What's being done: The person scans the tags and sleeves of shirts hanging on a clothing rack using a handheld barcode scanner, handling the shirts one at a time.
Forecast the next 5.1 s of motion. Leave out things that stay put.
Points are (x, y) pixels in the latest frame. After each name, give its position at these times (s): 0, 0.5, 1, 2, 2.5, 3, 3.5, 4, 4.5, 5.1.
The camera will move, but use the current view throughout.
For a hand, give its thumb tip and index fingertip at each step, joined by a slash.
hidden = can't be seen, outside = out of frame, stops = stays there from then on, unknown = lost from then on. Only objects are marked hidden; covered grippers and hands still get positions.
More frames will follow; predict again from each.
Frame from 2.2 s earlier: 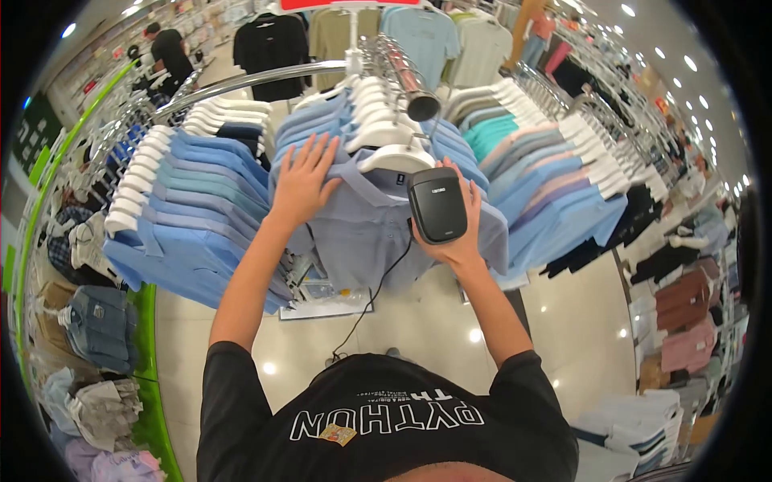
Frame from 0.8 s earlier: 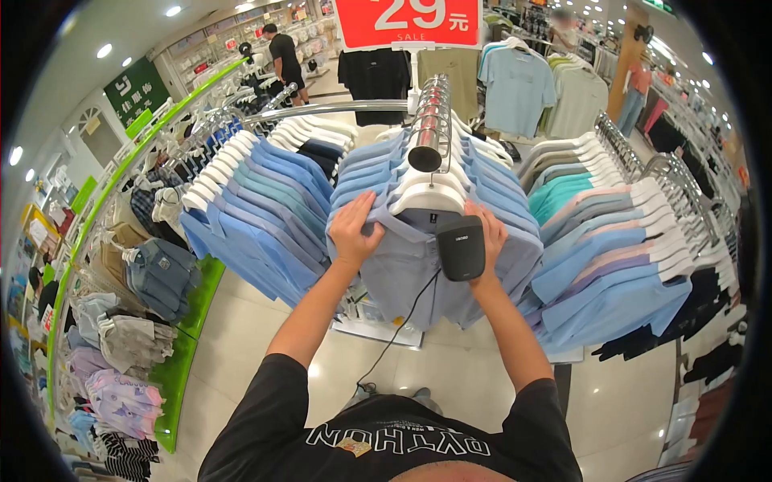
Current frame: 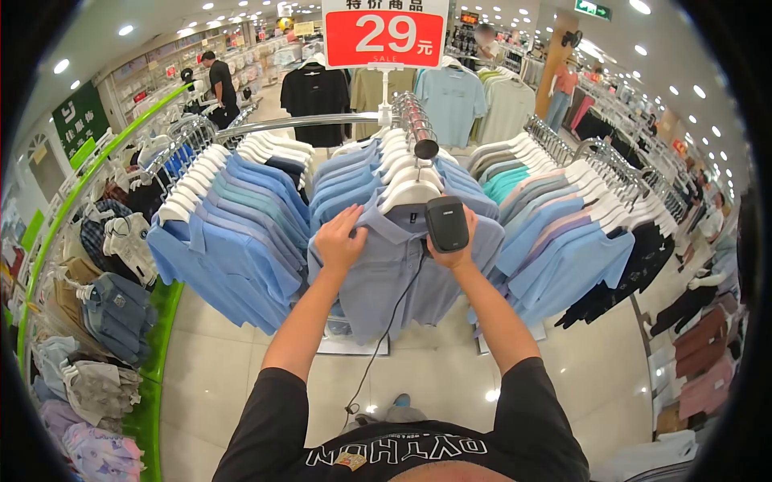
black handheld barcode scanner: (446, 224) (445, 223) (443, 222) (444, 224) (443, 225) (444, 224) (445, 223) (448, 223) (447, 223) (472, 213)
right hand: (431, 235)/(441, 205) (430, 232)/(442, 198) (430, 230)/(438, 204) (430, 234)/(440, 203) (431, 233)/(439, 205) (430, 235)/(442, 203) (432, 233)/(445, 197) (436, 227)/(447, 198) (435, 224)/(446, 196) (459, 236)/(451, 200)

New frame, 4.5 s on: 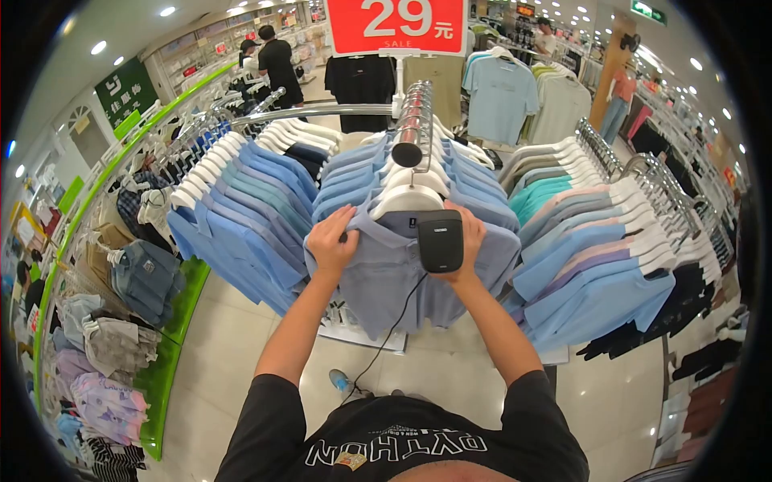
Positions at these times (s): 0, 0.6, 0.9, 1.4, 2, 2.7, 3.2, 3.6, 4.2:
black handheld barcode scanner: (440, 242) (466, 236) (473, 198) (465, 197) (500, 176) (573, 271) (540, 280) (489, 192) (470, 198)
grey-blue polo shirt with chest pocket on hanger: (398, 271) (398, 271) (398, 271) (394, 264) (384, 259) (373, 243) (383, 244) (326, 211) (326, 211)
grey-blue striped polo shirt on hanger: hidden hidden hidden hidden (457, 203) (517, 305) (474, 348) (403, 284) (394, 263)
left hand: (348, 227)/(353, 210) (352, 232)/(344, 209) (365, 219)/(352, 197) (366, 211)/(355, 195) (362, 206)/(355, 189) (355, 188)/(347, 171) (370, 200)/(355, 183) (358, 245)/(346, 233) (329, 268)/(322, 267)
right hand: (427, 241)/(443, 210) (447, 262)/(443, 217) (458, 219)/(456, 186) (455, 212)/(449, 201) (489, 193)/(481, 182) (558, 290)/(565, 285) (528, 310)/(529, 284) (476, 215)/(474, 200) (456, 222)/(461, 202)

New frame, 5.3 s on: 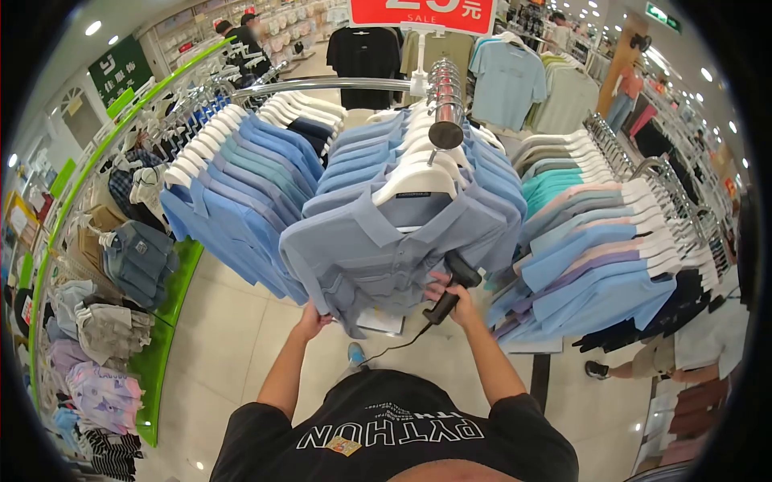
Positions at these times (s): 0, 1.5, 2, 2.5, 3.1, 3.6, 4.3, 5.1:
black handheld barcode scanner: (458, 275) (504, 302) (479, 358) (459, 354) (423, 356) (375, 353) (433, 319) (538, 253)
grey-blue striped polo shirt on hanger: (398, 253) (414, 257) (427, 243) (418, 250) (418, 248) (408, 244) stops
left hand: (311, 290)/(330, 298) (340, 330)/(351, 335) (418, 270)/(441, 274) (421, 256)/(433, 264) (407, 301)/(414, 277) (376, 300)/(388, 275) (325, 300)/(328, 272) (346, 284)/(340, 284)
right hand: (448, 291)/(436, 277) (481, 324)/(476, 294) (448, 380)/(450, 350) (424, 378)/(438, 328) (410, 378)/(418, 360) (363, 373)/(373, 361) (405, 322)/(420, 292) (509, 251)/(526, 215)

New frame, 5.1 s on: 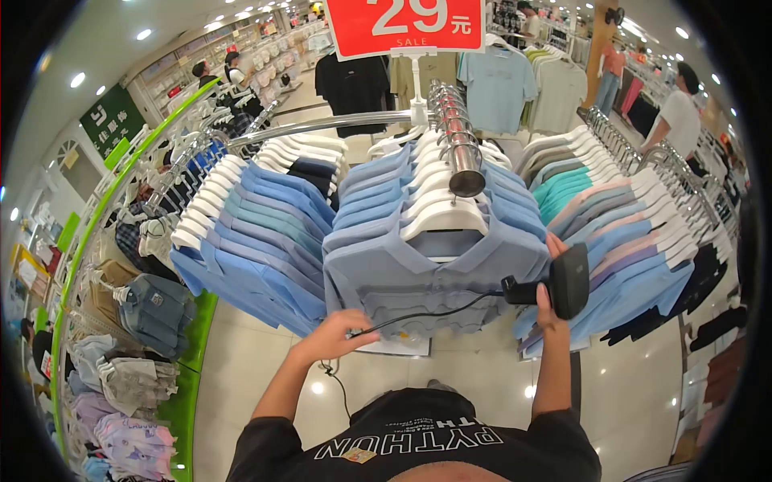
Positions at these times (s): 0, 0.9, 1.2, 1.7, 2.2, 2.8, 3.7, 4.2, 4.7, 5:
black handheld barcode scanner: (564, 282) (521, 238) (527, 241) (534, 247) (534, 240) (546, 257) (417, 326) stops
grey-blue striped polo shirt on hanger: (432, 283) (430, 284) (426, 284) (431, 296) (428, 303) (422, 297) (428, 293) stops
left hand: (377, 338)/(371, 337) (399, 246)/(393, 228) (388, 248)/(389, 230) (378, 269)/(367, 261) (359, 354)/(355, 354) (339, 339)/(342, 339) (406, 354)/(396, 345) (399, 348)/(398, 340) (396, 341)/(393, 348) (406, 361)/(398, 357)
right hand: (536, 285)/(550, 245) (516, 253)/(522, 229) (518, 255)/(528, 234) (522, 265)/(537, 237) (523, 258)/(535, 235) (532, 269)/(549, 247) (404, 349)/(406, 335) (405, 343)/(406, 331) (402, 346)/(404, 328) (402, 353)/(402, 334)

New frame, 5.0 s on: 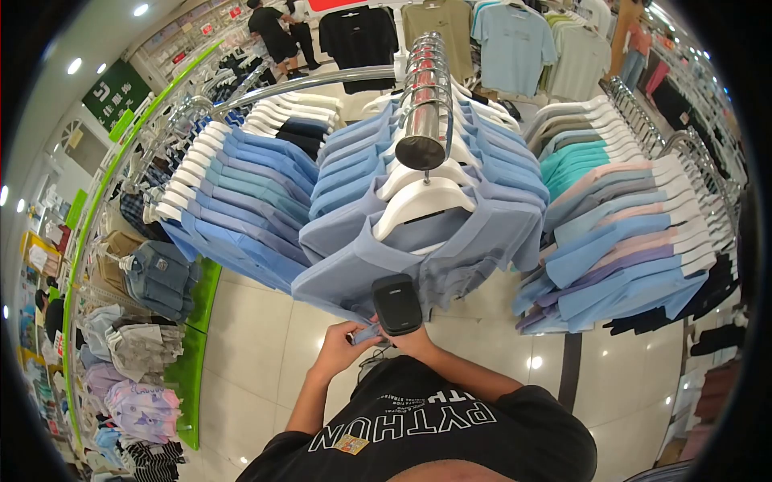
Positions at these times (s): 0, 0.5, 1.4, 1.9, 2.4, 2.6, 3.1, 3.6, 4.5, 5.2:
black handheld barcode scanner: (397, 304) (394, 317) (338, 327) (328, 332) (310, 340) (308, 338) (324, 333) (336, 332) (341, 343) (350, 331)
left hand: (378, 341)/(371, 336) (364, 340)/(364, 338) (330, 351)/(321, 341) (306, 359)/(298, 347) (290, 352)/(284, 345) (283, 350)/(279, 343) (273, 340)/(271, 335) (269, 337)/(285, 335) (245, 330)/(268, 320) (265, 329)/(277, 319)
right hand: (375, 332)/(377, 311) (380, 342)/(382, 319) (328, 356)/(333, 331) (315, 356)/(319, 339) (298, 370)/(305, 347) (297, 369)/(305, 345) (308, 353)/(315, 336) (326, 357)/(323, 324) (327, 365)/(330, 333) (320, 352)/(332, 319)

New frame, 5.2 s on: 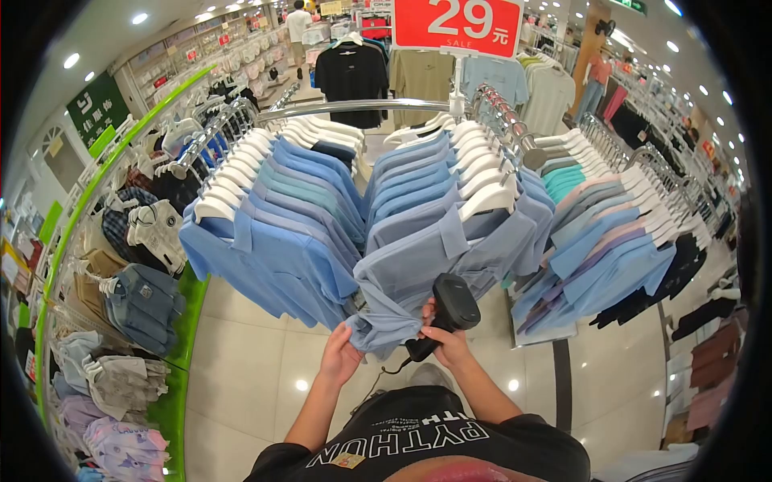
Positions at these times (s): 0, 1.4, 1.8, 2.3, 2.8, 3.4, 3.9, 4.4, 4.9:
black handheld barcode scanner: (454, 305) (445, 328) (535, 280) (527, 226) (528, 231) (538, 226) (543, 222) (542, 221) (543, 216)
left hand: (347, 327)/(359, 317) (345, 337)/(348, 333) (335, 302)/(330, 290) (408, 238)/(400, 212) (415, 237)/(411, 218) (419, 241)/(416, 223) (418, 244)/(416, 225) (409, 244)/(396, 227) (411, 245)/(393, 220)
right hand: (425, 332)/(431, 300) (419, 340)/(429, 324) (512, 286)/(526, 260) (509, 238)/(519, 221) (509, 236)/(531, 217) (519, 236)/(540, 213) (525, 235)/(533, 219) (526, 234)/(532, 219) (528, 229)/(535, 216)

